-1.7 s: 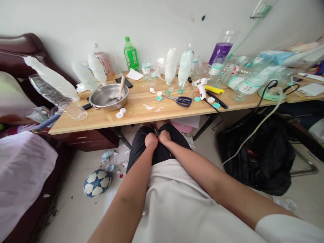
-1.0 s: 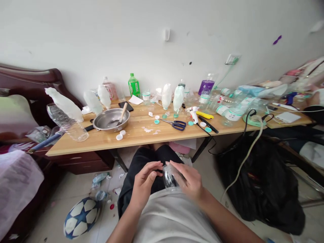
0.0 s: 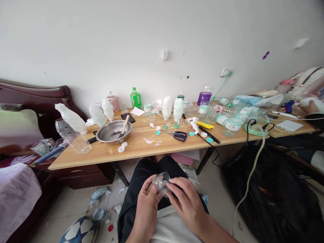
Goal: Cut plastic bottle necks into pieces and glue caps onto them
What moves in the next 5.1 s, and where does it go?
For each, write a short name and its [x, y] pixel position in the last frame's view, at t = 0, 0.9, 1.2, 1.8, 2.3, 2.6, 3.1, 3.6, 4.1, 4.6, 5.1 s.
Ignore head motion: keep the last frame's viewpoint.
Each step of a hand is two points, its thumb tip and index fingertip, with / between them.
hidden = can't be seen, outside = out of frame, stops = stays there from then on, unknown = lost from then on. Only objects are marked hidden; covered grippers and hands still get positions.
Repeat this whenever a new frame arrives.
clear cut bottle top: [159, 184] [150, 174] [154, 173] [143, 169] [151, 172] [154, 174] [155, 177] [153, 176] [157, 182] [152, 183] [154, 183]
clear threaded neck ring: [166, 178] [146, 133] stops
teal cap ring: [166, 128] [166, 128] [166, 128] [162, 142] [157, 168] [157, 169] [155, 172] [153, 172] [157, 171] [153, 171] [155, 166]
left hand: [156, 184]/[156, 177] [145, 173]/[149, 169] [147, 169]/[149, 162] [133, 165]/[139, 156] [144, 173]/[141, 161] [146, 170]/[150, 165] [151, 174]/[154, 168] [152, 179]/[151, 166] [154, 182]/[155, 168] [155, 173]/[150, 160] [153, 173]/[149, 160]
right hand: [171, 193]/[167, 184] [144, 132]/[145, 129] [161, 126]/[162, 122] [160, 126]/[160, 122] [161, 168]/[152, 163] [163, 172]/[150, 165] [156, 180]/[152, 180] [159, 182]/[154, 180] [162, 177]/[158, 169] [160, 177]/[157, 168] [163, 173]/[158, 168]

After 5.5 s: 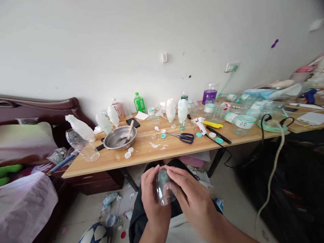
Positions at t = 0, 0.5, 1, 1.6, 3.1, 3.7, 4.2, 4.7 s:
clear cut bottle top: [165, 190] [168, 189] [166, 189] [161, 189] [155, 140] [157, 136] [156, 138] [152, 138]
teal cap ring: [164, 175] [165, 172] [164, 173] [159, 173] [156, 134] [159, 133] [172, 134] [171, 134]
left hand: [164, 181]/[158, 169] [162, 182]/[159, 167] [161, 180]/[157, 171] [158, 178]/[154, 174] [157, 137]/[156, 138] [160, 140]/[157, 132] [159, 139]/[153, 136] [157, 140]/[153, 133]
right hand: [173, 185]/[166, 174] [176, 183]/[170, 171] [173, 179]/[169, 181] [167, 181]/[163, 176] [158, 140]/[155, 137] [162, 136]/[159, 136] [173, 137]/[169, 135] [196, 126]/[201, 129]

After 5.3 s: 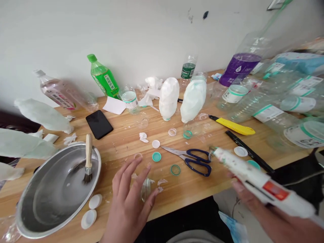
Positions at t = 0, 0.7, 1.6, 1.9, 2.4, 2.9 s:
clear cut bottle top: [144, 188] [165, 173] [164, 180] [164, 180] [163, 180] [162, 177]
white hot glue gun: [226, 148] [238, 190] [204, 203] [205, 203] stops
left hand: [149, 188]/[151, 169] [172, 172]/[175, 168] [167, 180]/[168, 167] [170, 179]/[170, 170] [169, 177]/[169, 170] [168, 175]/[167, 169]

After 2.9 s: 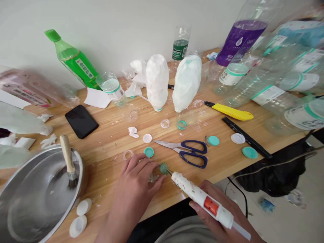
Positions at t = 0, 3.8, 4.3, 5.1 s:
clear cut bottle top: [154, 176] [152, 178] [148, 180] [146, 173]
teal cap ring: [164, 168] [154, 165] [163, 178] [174, 180]
white hot glue gun: [203, 200] hidden [234, 206] [240, 201]
left hand: [160, 173]/[160, 167] [148, 172]/[147, 161] [158, 186]/[158, 168] [156, 192]/[166, 182]

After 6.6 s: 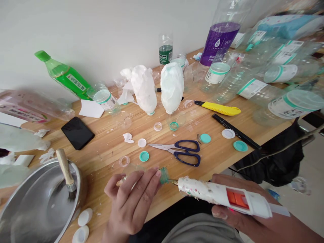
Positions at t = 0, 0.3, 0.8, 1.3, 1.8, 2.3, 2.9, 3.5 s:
clear cut bottle top: [137, 175] [136, 175] [136, 175] [137, 175] [138, 180] [123, 193] [134, 199] [149, 206]
teal cap ring: [164, 175] [164, 176] [163, 174] [165, 177] [168, 182] [112, 180] [124, 169] [133, 179]
white hot glue gun: [224, 195] [226, 194] [218, 190] [223, 188] [225, 185] [221, 133] [201, 129] [197, 132]
left hand: [152, 180]/[157, 171] [150, 180]/[155, 173] [153, 179]/[158, 168] [149, 186]/[157, 177] [147, 194]/[161, 185] [111, 181]/[117, 173] [116, 178]/[128, 171] [129, 190]/[137, 169]
right hand: [213, 203]/[214, 210] [213, 202]/[216, 211] [207, 194]/[222, 212] [211, 195]/[218, 206] [217, 192]/[209, 181] [229, 142]/[219, 128] [220, 141]/[211, 133] [138, 196]/[138, 172]

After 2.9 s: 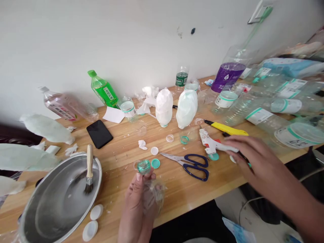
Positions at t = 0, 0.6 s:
clear cut bottle top: [152, 194] [165, 200]
teal cap ring: [144, 167] [152, 175]
left hand: [140, 172]/[146, 170] [151, 182]/[154, 169]
right hand: [229, 157]/[221, 148] [159, 188]/[159, 170]

